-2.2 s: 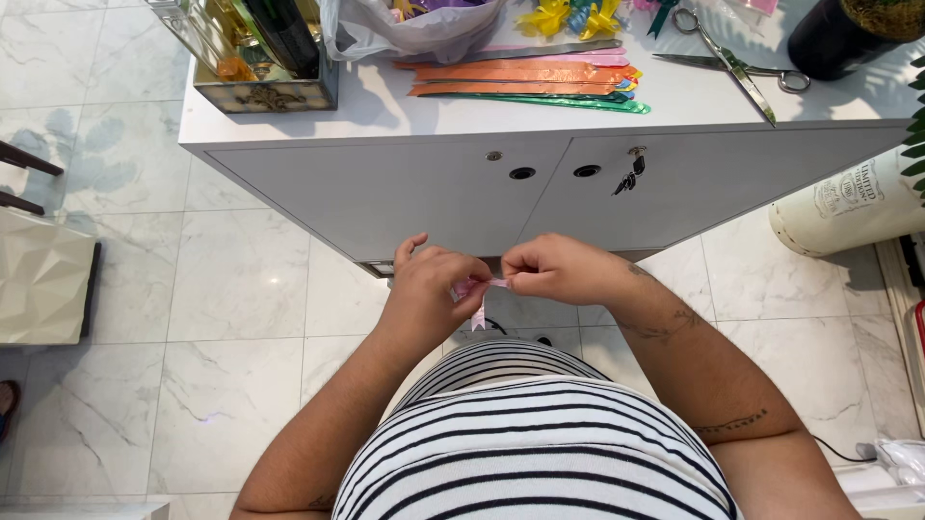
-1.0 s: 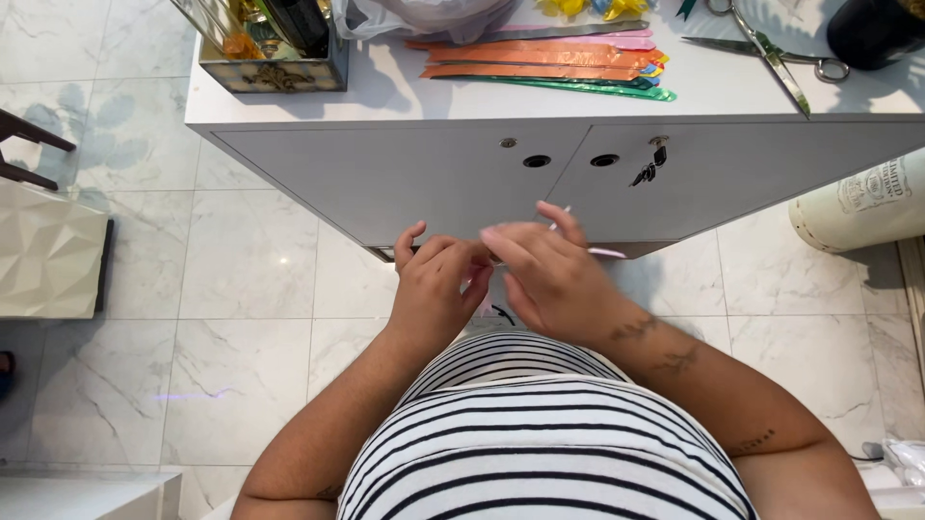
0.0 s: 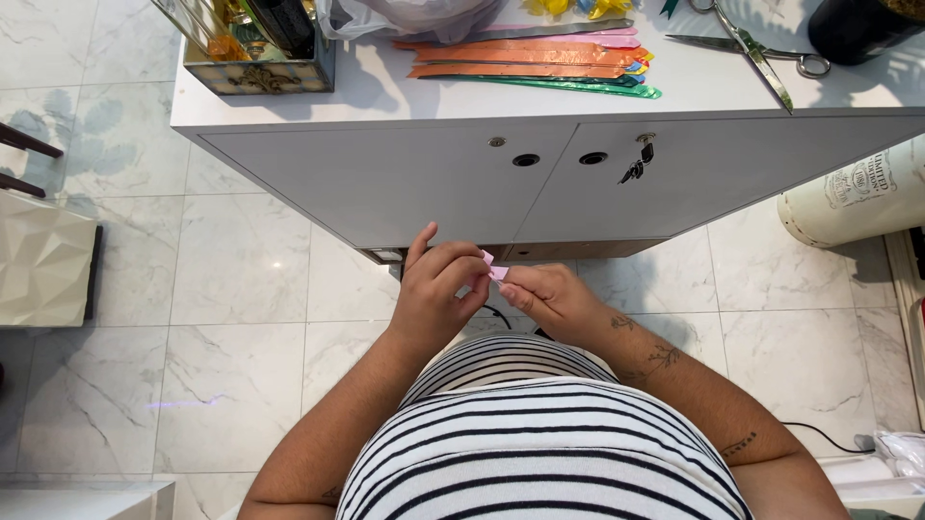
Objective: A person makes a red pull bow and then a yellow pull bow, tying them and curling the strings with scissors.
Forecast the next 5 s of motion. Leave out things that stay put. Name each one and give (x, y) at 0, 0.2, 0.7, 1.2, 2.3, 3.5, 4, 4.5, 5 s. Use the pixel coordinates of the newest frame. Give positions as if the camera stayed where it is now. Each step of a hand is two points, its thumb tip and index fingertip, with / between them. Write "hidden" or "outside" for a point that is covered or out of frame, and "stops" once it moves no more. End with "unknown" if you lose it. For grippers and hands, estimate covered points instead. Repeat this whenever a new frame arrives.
light pink pull bow: (490, 269) (494, 269) (517, 275) (519, 279) (507, 265) (520, 265) (537, 275) (555, 225) (533, 203)
metal scissors: (753, 51) (753, 51) (753, 51) (753, 51) (753, 51) (753, 51) (753, 51) (736, 42) (747, 58)
left hand: (485, 274)/(487, 270) (486, 271)/(487, 268) (506, 276)/(505, 275) (511, 279)/(507, 277) (492, 233)/(490, 230) (508, 284)/(516, 249) (530, 282)/(536, 260) (556, 232)/(568, 224) (544, 215)/(535, 206)
right hand: (504, 281)/(511, 303) (512, 275)/(518, 301) (532, 249)/(538, 292) (616, 172)/(549, 203) (525, 274)/(526, 272) (539, 243)/(534, 249) (595, 230)/(584, 236) (735, 53)/(751, 29) (741, 77)/(760, 66)

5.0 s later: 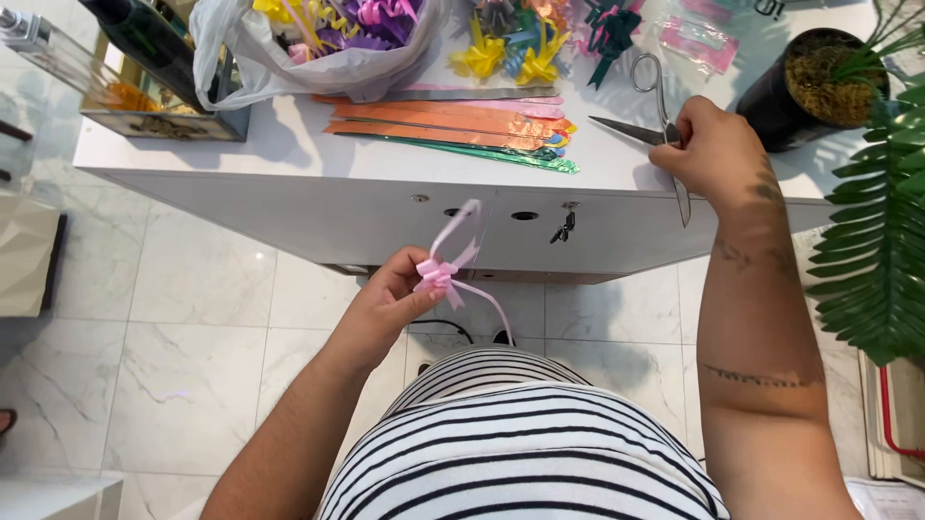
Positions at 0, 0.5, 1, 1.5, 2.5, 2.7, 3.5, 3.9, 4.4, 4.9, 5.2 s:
light pink pull bow: (435, 276) (426, 266) (438, 286) (453, 296) (446, 295) (409, 274) (335, 266) (405, 308) (426, 315) (423, 324) (428, 313)
metal scissors: (669, 139) (639, 233) (545, 266) (506, 272) (487, 295) (497, 298) (540, 260) (505, 272) (476, 285) (451, 302) (446, 298)
left hand: (444, 291)/(438, 278) (430, 277)/(434, 274) (429, 292)/(445, 275) (449, 302)/(466, 289) (460, 300)/(452, 295) (423, 278)/(415, 277) (335, 272)/(329, 256) (392, 312)/(393, 312) (411, 310)/(408, 316) (420, 328)/(414, 305) (416, 316)/(416, 311)
right hand: (667, 154)/(686, 145) (630, 236)/(625, 233) (512, 288)/(526, 267) (466, 297)/(487, 283) (475, 312)/(478, 316) (504, 300)/(498, 320) (532, 255)/(527, 260) (489, 283)/(492, 284) (442, 308)/(478, 290) (417, 313)/(445, 314) (422, 306)/(441, 316)

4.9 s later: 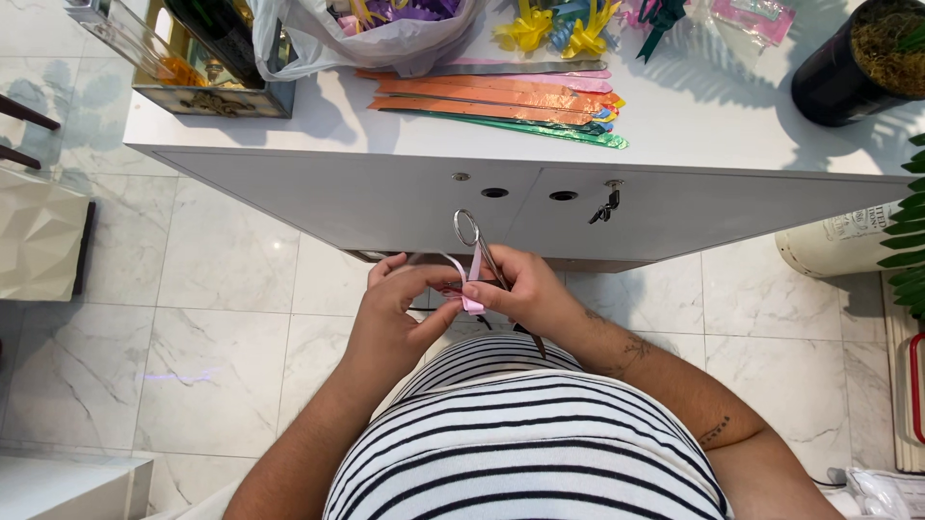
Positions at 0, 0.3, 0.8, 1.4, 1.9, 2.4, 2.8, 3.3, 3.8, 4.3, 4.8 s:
light pink pull bow: (470, 299) (475, 287) (416, 278) (382, 273) (332, 236) (450, 201) (525, 177) (563, 179) (583, 143) outside outside
metal scissors: (499, 277) (494, 273) (497, 274) (511, 290) (664, 260) (741, 182) (708, 106) (740, 111) stops
left hand: (467, 303)/(463, 279) (465, 290)/(465, 285) (410, 275)/(409, 277) (382, 279)/(367, 286) (327, 244)/(315, 253) (450, 211)/(439, 215) (524, 175)/(522, 181) (568, 173)/(569, 177) (538, 216)/(550, 210) (425, 171)/(438, 173) (482, 136)/(495, 87)
right hand: (463, 288)/(490, 290) (469, 281)/(485, 292) (512, 250)/(498, 290) (527, 258)/(506, 301) (706, 231)/(652, 251) (712, 175)/(728, 163) (705, 90)/(708, 89) (639, 157)/(641, 101) (597, 142)/(602, 114) outside (582, 86)/(572, 72)

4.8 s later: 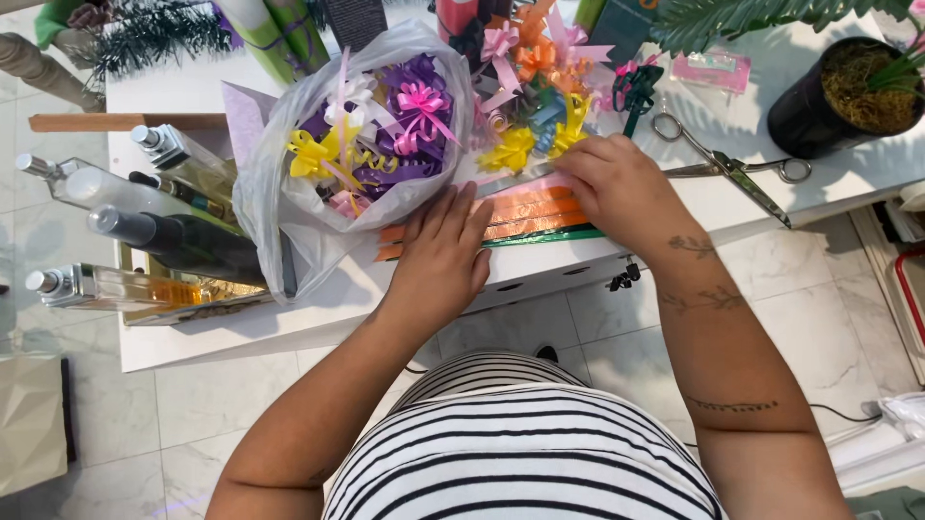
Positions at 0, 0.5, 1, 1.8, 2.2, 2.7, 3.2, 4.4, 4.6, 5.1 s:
silver-grey pull bow: (509, 182) (503, 202) (500, 224) (535, 296) (613, 296) (660, 301) (680, 296) (653, 291) (652, 292) (656, 298)
left hand: (486, 251)/(488, 205) (488, 256)/(489, 220) (488, 289)/(494, 243) (535, 292)/(523, 292) (597, 313)/(588, 310) (634, 299)/(631, 302) (662, 299)/(654, 300) (619, 292)/(622, 292) (616, 294)/(626, 299) (640, 298)/(633, 297)
right hand: (568, 179)/(555, 168) (549, 187)/(552, 175) (576, 250)/(577, 247) (565, 318)/(565, 308) (616, 294)/(629, 295) (666, 293)/(661, 292) (681, 291)/(675, 292) (665, 314)/(660, 315) (656, 314)/(661, 313) (651, 306)/(658, 300)

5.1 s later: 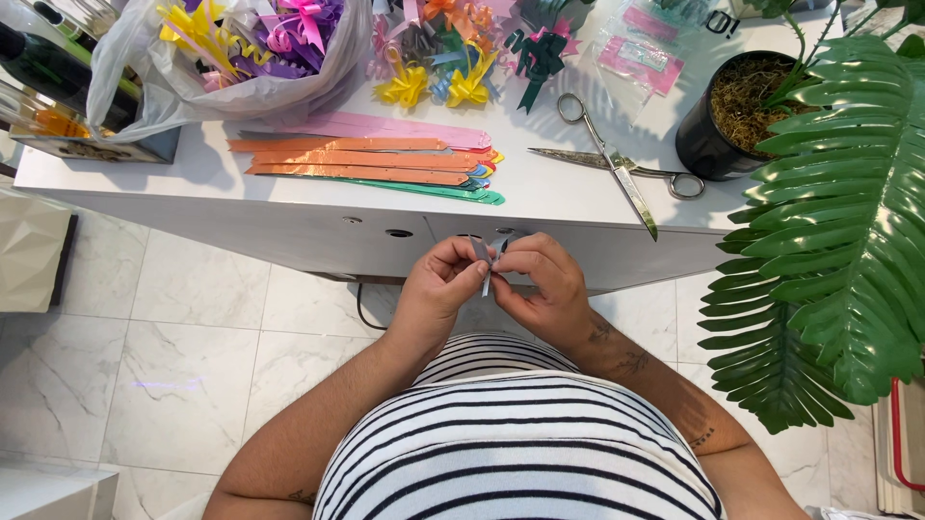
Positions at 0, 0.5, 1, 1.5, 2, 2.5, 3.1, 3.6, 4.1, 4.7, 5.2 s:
silver-grey pull bow: (487, 261) (490, 266) (479, 267) (486, 272) (483, 272) (473, 282) (470, 294) (461, 283) (395, 287) (335, 309) (313, 313)
left hand: (487, 264)/(482, 262) (487, 262)/(483, 259) (476, 256)/(475, 255) (471, 274)/(463, 247) (489, 280)/(486, 260) (473, 293)/(471, 280) (474, 301)/(470, 299) (463, 296)/(458, 291) (396, 289)/(395, 288) (352, 297)/(355, 296) (328, 302)/(327, 303)
right hand: (491, 273)/(490, 265) (496, 270)/(492, 261) (483, 272)/(483, 263) (489, 263)/(491, 263) (486, 274)/(485, 276) (478, 289)/(477, 287) (470, 296)/(469, 294) (459, 282)/(462, 286) (385, 263)/(389, 269) (350, 235)/(355, 244) (374, 198)/(377, 206)

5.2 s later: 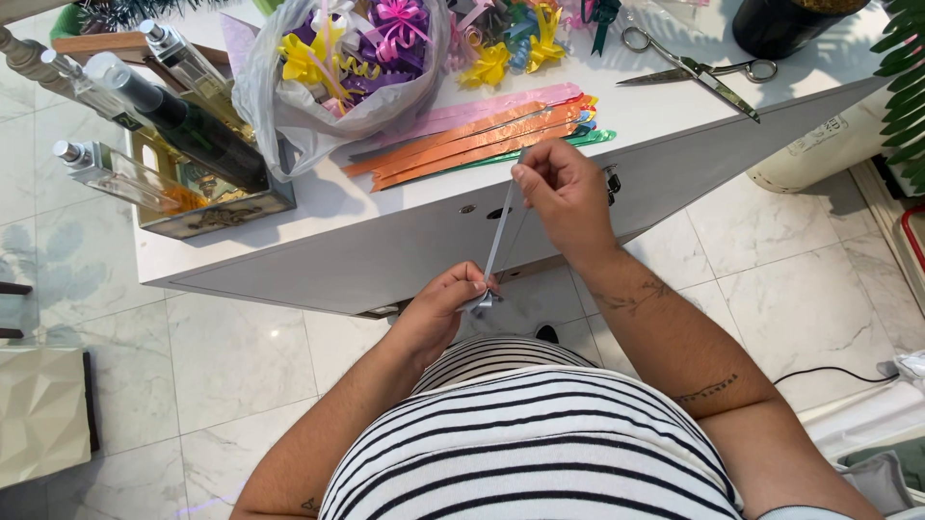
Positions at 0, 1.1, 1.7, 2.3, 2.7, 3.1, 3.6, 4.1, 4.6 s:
silver-grey pull bow: (484, 299) (525, 304) (538, 287) (537, 289) (551, 290) (542, 312) (517, 263) (528, 238) (545, 264)
left hand: (486, 288)/(485, 289) (528, 290)/(521, 297) (537, 274)/(535, 276) (537, 278)/(532, 281) (549, 289)/(539, 289) (547, 308)/(544, 304) (508, 247)/(516, 245) (518, 231)/(515, 226) (533, 251)/(534, 252)
right hand: (517, 167)/(521, 174) (624, 108)/(628, 119) (601, 234)/(561, 262) (538, 254)/(534, 256) (559, 249)/(550, 257) (558, 260)/(568, 270) (565, 248)/(566, 244) (516, 282)/(512, 276) (550, 262)/(541, 258)

